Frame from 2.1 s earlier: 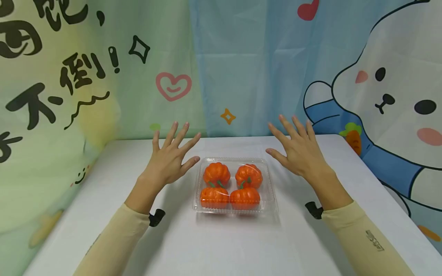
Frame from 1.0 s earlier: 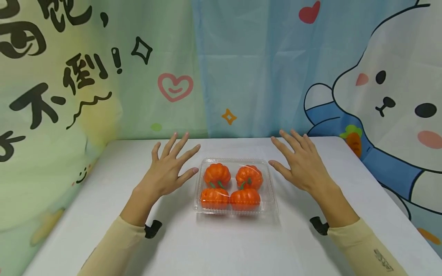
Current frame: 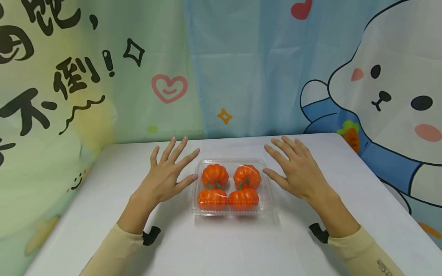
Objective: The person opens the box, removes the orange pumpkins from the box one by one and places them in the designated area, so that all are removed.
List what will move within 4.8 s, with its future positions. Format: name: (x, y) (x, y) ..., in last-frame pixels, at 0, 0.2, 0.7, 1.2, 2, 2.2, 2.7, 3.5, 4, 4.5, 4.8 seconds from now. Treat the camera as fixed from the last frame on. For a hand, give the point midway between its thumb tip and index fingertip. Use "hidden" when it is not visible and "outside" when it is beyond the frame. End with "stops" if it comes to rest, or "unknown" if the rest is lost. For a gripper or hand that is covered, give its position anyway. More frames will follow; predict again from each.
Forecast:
right hand: (269, 158) (266, 160) (253, 164) (247, 170) (236, 177) (234, 178) (230, 184) (221, 193) (215, 199) (210, 207) (210, 207)

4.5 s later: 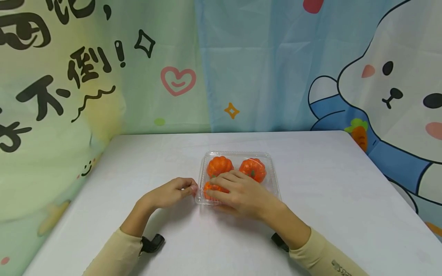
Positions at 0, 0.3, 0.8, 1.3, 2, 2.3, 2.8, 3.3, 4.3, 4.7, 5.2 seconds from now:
right hand: (217, 198) (216, 198) (215, 201) (218, 201) (217, 197) (216, 195) (213, 193) (213, 191) (214, 189) (212, 189) (210, 182)

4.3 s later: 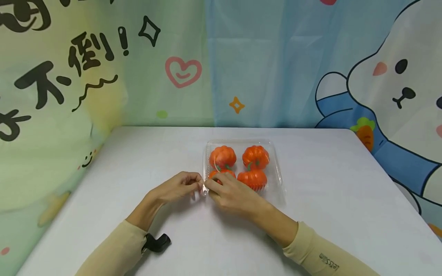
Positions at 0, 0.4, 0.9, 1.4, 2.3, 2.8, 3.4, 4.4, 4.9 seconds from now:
right hand: (219, 186) (218, 185) (216, 179) (223, 181) (244, 179) (255, 178) (257, 178) (260, 172) (276, 149)

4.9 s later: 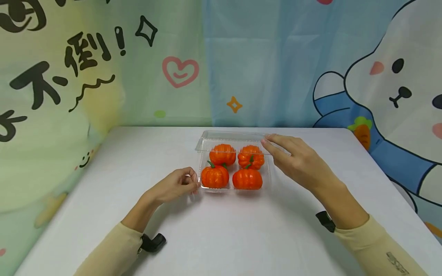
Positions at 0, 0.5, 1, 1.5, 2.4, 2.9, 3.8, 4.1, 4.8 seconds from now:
small orange pumpkin: (251, 158) (251, 158) (251, 158) (251, 158) (251, 158) (251, 158) (251, 158) (251, 158) (254, 172)
left hand: (203, 184) (203, 186) (203, 188) (204, 189) (202, 193) stops
right hand: (273, 149) (274, 130) (280, 118) (277, 124) (266, 136) (262, 141) (260, 152) (263, 158) (261, 166)

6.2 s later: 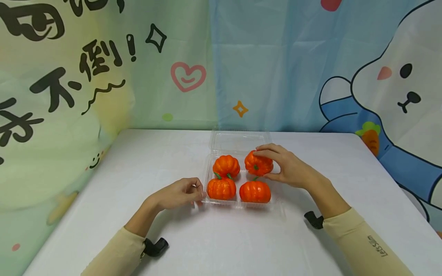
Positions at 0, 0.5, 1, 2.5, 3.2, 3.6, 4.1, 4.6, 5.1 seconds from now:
small orange pumpkin: (259, 163) (262, 158) (272, 150) (301, 144) (305, 148) stops
right hand: (264, 166) (268, 161) (277, 154) (306, 144) (311, 145) (311, 147) (313, 146) (310, 144) (296, 145)

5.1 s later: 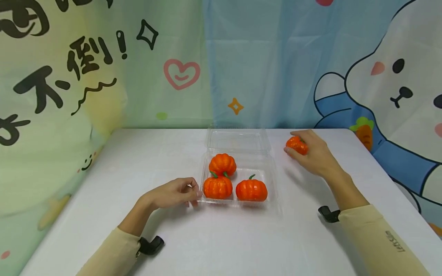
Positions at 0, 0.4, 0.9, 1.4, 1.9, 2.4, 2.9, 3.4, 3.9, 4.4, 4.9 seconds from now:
small orange pumpkin: (251, 190) (251, 190) (251, 190) (251, 190) (251, 190) (251, 190) (251, 190) (250, 187) (252, 181) (258, 171) (269, 160)
right hand: (292, 142) (282, 147) (272, 156) (262, 167) (257, 175) (256, 179) (255, 184) (254, 180) (258, 178) (265, 169) (277, 163)

